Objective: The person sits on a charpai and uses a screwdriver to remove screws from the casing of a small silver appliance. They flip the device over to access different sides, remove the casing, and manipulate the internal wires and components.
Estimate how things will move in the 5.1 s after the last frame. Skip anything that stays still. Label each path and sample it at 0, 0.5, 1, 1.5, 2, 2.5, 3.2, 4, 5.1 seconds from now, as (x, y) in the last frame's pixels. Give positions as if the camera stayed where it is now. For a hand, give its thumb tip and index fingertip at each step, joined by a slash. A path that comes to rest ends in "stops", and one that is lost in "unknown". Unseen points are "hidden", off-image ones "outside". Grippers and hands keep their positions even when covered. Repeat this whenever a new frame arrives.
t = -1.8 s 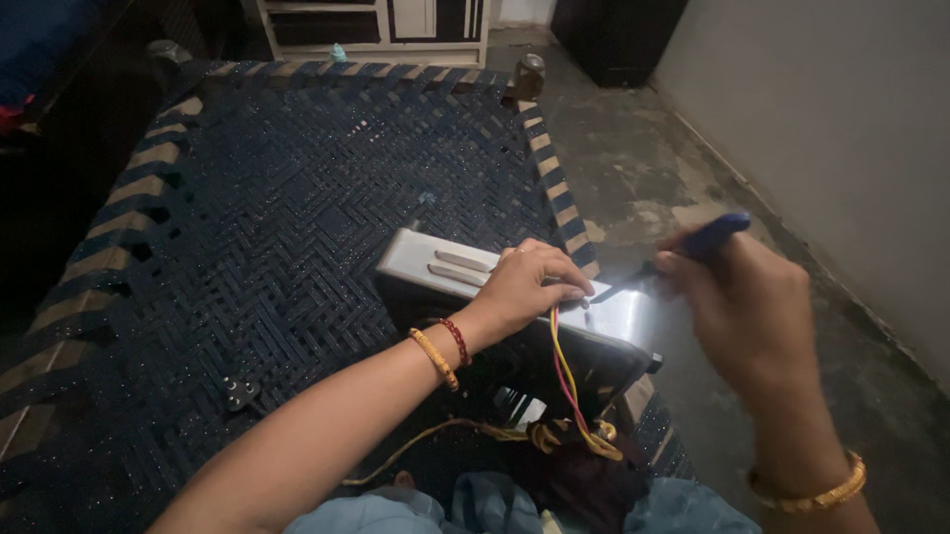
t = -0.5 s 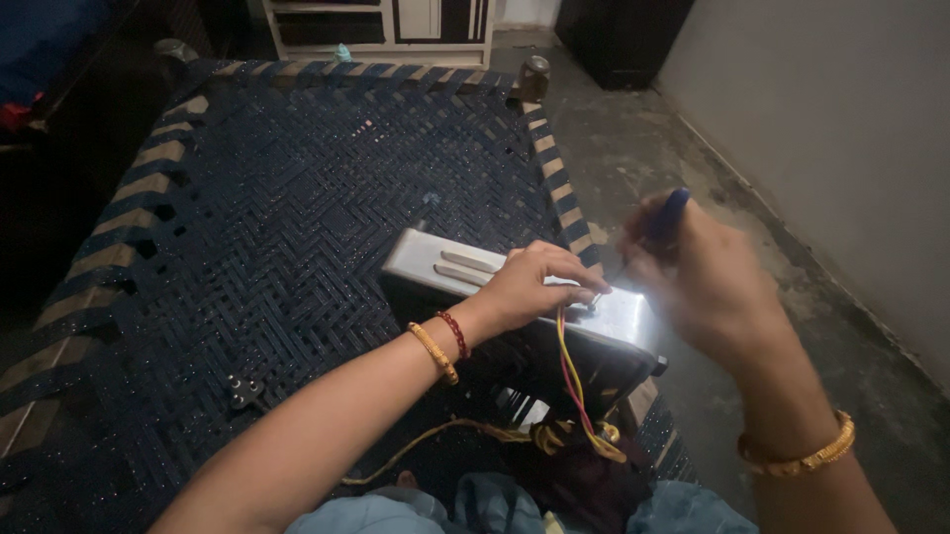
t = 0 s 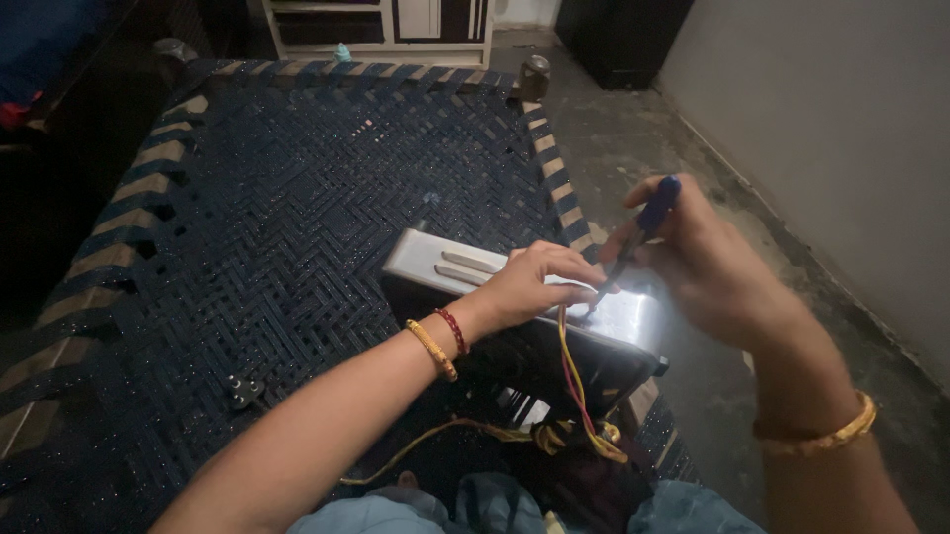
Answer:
blue-handled screwdriver: (634, 242) (623, 258) (631, 246) (641, 238) (649, 245) (644, 244) (647, 244) (646, 264) (648, 265)
left hand: (594, 300)/(608, 290) (596, 295)/(597, 287) (598, 299)/(588, 290) (595, 300)/(583, 284) (599, 291)/(602, 282) (596, 272)/(599, 281) (593, 267)/(597, 280) (591, 274)/(595, 276) (590, 283)/(595, 283)
right hand: (637, 246)/(630, 208) (624, 276)/(606, 261) (624, 217)/(648, 220) (684, 213)/(668, 181) (694, 186)/(688, 166) (684, 208)/(667, 192) (693, 205)/(690, 187) (694, 250)/(664, 229) (688, 248)/(657, 224)

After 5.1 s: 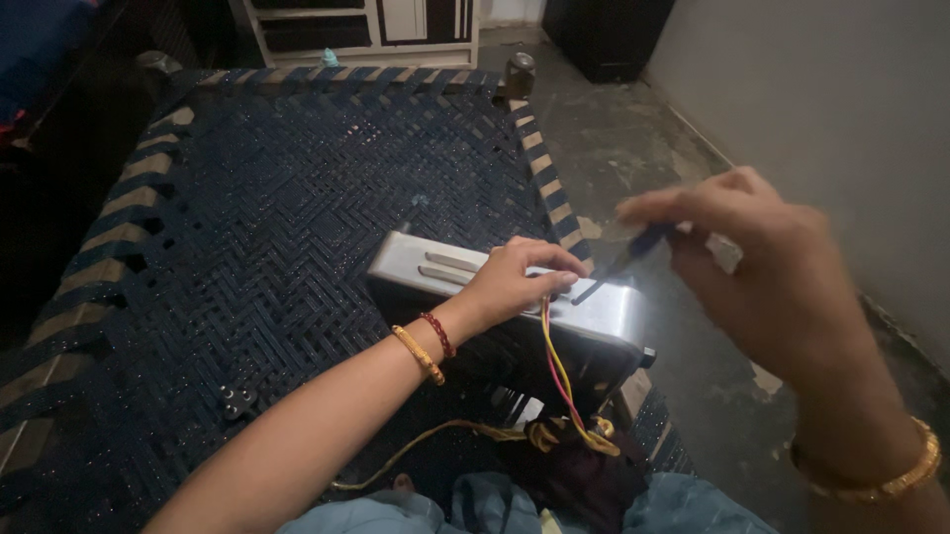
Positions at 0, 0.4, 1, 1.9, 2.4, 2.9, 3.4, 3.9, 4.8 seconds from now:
left hand: (576, 278)/(581, 278) (571, 289)/(581, 284) (576, 309)/(575, 300) (568, 305)/(568, 302) (570, 311)/(568, 291) (576, 314)/(581, 283) (563, 311)/(573, 298) stops
right hand: (666, 239)/(634, 216) (634, 267)/(621, 254) (601, 360)/(616, 308) (598, 356)/(613, 306) stops

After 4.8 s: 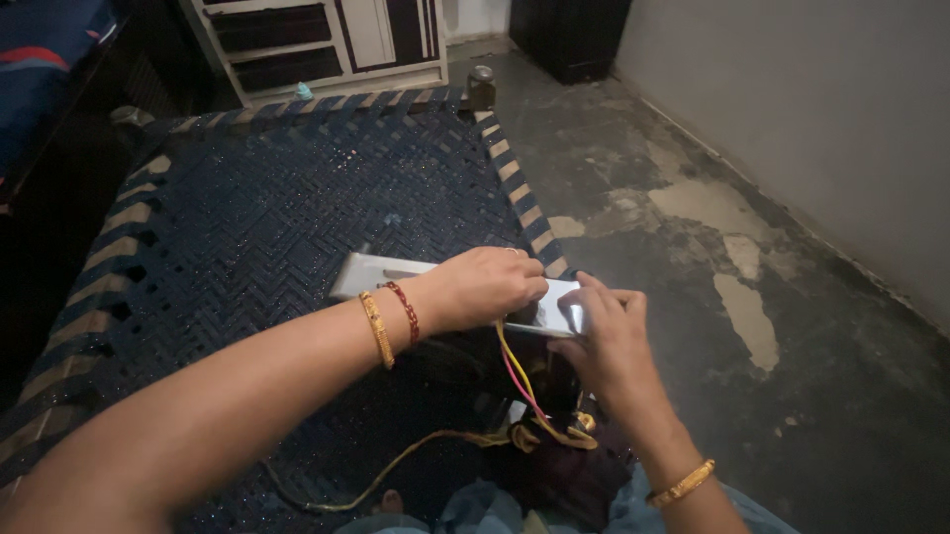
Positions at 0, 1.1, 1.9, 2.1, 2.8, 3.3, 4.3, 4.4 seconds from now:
left hand: (521, 303)/(524, 296) (536, 307)/(528, 288) (527, 305)/(528, 294) (530, 301)/(529, 289) (540, 304)/(522, 288) (529, 303)/(530, 293) (540, 292)/(532, 280) (540, 296)/(529, 280)

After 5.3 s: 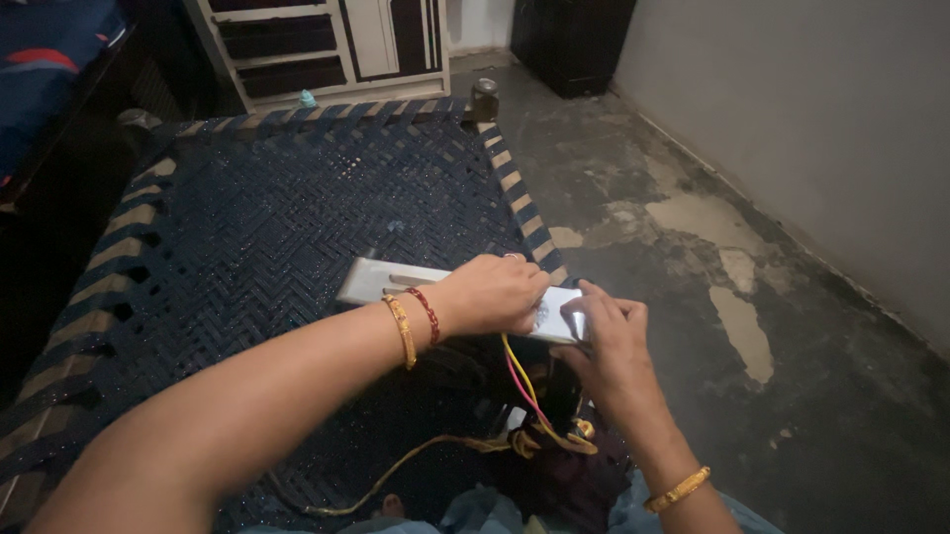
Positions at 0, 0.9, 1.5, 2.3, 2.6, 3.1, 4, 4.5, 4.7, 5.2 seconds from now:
left hand: (534, 310)/(528, 294) (542, 299)/(535, 276) (524, 301)/(528, 298) (540, 309)/(527, 294) (542, 304)/(528, 291) (523, 306)/(528, 298) (544, 293)/(531, 266) (534, 308)/(527, 283) (536, 305)/(523, 285) (529, 333)/(520, 276)

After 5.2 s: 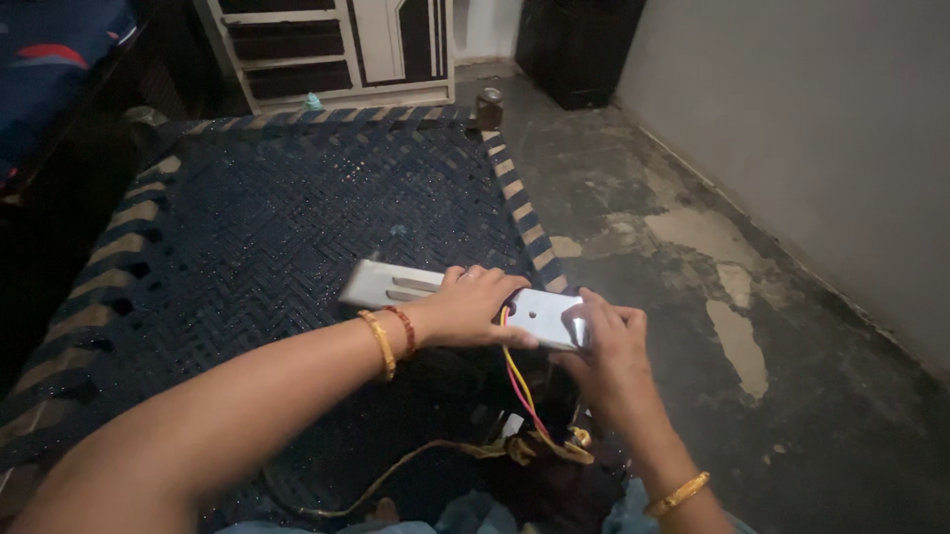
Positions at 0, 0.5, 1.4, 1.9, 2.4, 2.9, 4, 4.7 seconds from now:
left hand: (531, 344)/(524, 286) (515, 342)/(516, 274) (514, 343)/(515, 276) (514, 343)/(516, 276) (514, 344)/(518, 275) (514, 344)/(517, 277) (510, 348)/(514, 278) (509, 354)/(513, 283)
right hand: (558, 361)/(572, 312) (540, 314)/(550, 299) (545, 316)/(558, 305) (532, 318)/(547, 311) (540, 307)/(545, 301) (534, 321)/(546, 309) (581, 326)/(576, 321) (608, 313)/(602, 319)

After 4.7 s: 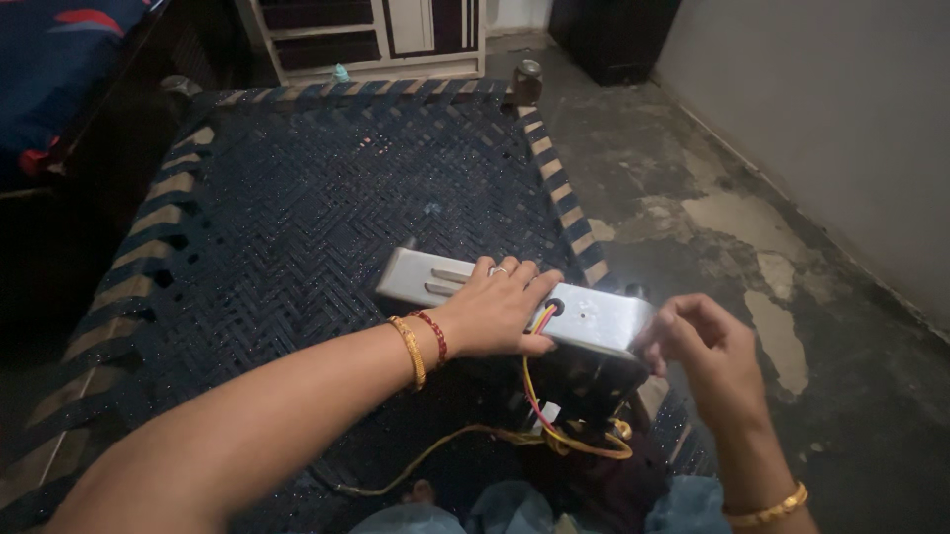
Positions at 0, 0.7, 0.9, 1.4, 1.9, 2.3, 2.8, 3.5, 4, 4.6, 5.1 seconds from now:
small metal screw: hidden (624, 329) (593, 321) (586, 317) (580, 312) (584, 320) (584, 320) (585, 320) (583, 316) (579, 299) (580, 315)
left hand: (547, 350)/(554, 275) (546, 357)/(571, 292) (545, 358)/(568, 291) (545, 354)/(570, 286) (545, 354)/(571, 285) (545, 353)/(570, 286) (546, 351)/(570, 285) (555, 358)/(575, 287) (580, 326)/(580, 318) (574, 304)/(574, 299) (577, 315)/(578, 311)
right hand: (661, 314)/(653, 319) (631, 342)/(631, 328) (595, 337)/(597, 321) (600, 332)/(599, 330) (598, 321)/(584, 306) (606, 334)/(601, 329) (605, 337)/(592, 318) (613, 331)/(612, 315) (612, 332)/(622, 302) stops

